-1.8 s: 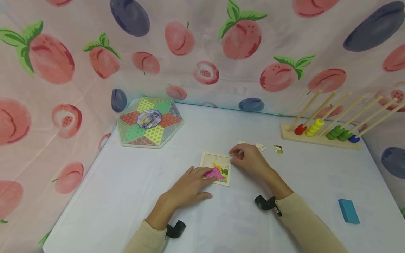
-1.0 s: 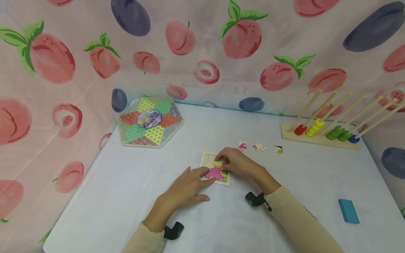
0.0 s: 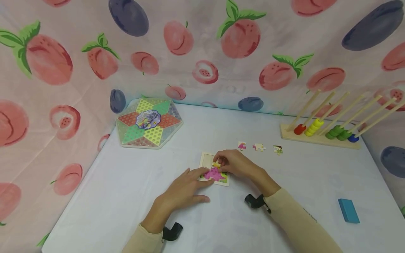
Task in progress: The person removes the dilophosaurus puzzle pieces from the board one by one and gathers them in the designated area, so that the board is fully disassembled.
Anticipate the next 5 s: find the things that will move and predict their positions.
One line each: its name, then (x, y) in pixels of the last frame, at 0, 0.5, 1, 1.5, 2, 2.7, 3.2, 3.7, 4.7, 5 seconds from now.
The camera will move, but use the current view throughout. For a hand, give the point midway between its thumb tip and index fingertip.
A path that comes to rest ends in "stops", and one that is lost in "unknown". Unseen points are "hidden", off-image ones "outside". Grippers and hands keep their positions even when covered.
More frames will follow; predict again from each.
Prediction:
pink and yellow puzzle piece: (216, 167) (221, 165) (252, 157) (259, 162) stops
left hand: (213, 190) (213, 190) (212, 190) (212, 190) (212, 188) (210, 185) (209, 184) (205, 177) stops
right hand: (217, 167) (222, 160) (252, 154) (261, 158) (260, 159) (260, 159) (254, 155) (228, 165) (221, 171) (221, 171)

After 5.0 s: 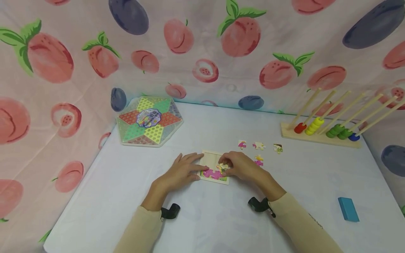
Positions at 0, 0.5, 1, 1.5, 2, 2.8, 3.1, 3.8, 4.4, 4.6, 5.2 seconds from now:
yellow and green puzzle piece: (222, 167) (223, 167) (222, 168) (239, 157) (274, 155) (276, 163) stops
right hand: (221, 170) (221, 170) (222, 171) (240, 158) (277, 155) (279, 164) (279, 164) (280, 164) (263, 151) (254, 149) (215, 166)

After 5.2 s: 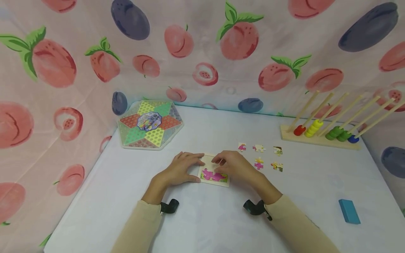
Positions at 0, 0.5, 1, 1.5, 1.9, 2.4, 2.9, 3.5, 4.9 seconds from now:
pink and green corner puzzle piece: (206, 174) (205, 175) (205, 175) (206, 174) (206, 173) (205, 171) (226, 166) (239, 176) (239, 179)
right hand: (215, 168) (209, 172) (208, 172) (209, 173) (208, 173) (209, 170) (227, 162) (240, 172) (241, 176)

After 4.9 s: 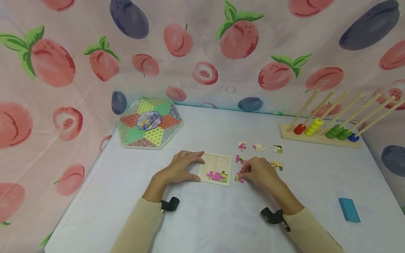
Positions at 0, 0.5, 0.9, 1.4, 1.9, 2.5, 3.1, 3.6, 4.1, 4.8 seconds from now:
mostly pink puzzle piece: (215, 176) (215, 176) (215, 176) (214, 176) (214, 176) (213, 175) (214, 175) (216, 172) (245, 160) (260, 168)
right hand: (241, 175) (230, 168) (217, 173) (214, 175) (214, 176) (214, 176) (215, 175) (217, 171) (243, 157) (259, 167)

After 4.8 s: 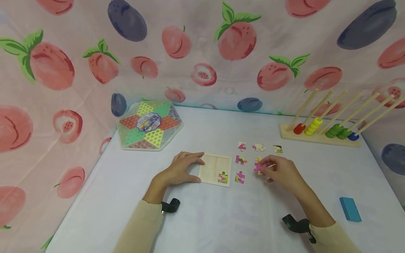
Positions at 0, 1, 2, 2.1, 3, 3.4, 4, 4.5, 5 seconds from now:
mostly pink puzzle piece: (260, 169) (258, 180) (257, 180) (258, 181) (258, 182) (261, 181) stops
right hand: (259, 167) (261, 180) (260, 180) (260, 180) (260, 177) (250, 168) (229, 174) (222, 178) (222, 180)

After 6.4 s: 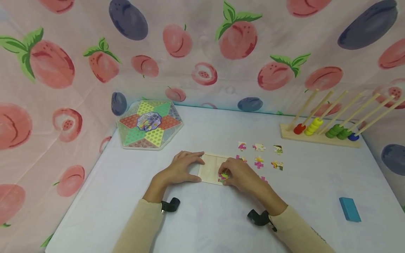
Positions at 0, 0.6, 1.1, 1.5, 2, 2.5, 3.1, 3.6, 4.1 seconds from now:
green and pink corner puzzle piece: (223, 176) (223, 174) (240, 164) (262, 161) (279, 171) (280, 182) stops
right hand: (222, 180) (222, 177) (238, 165) (262, 162) (280, 172) (281, 181) stops

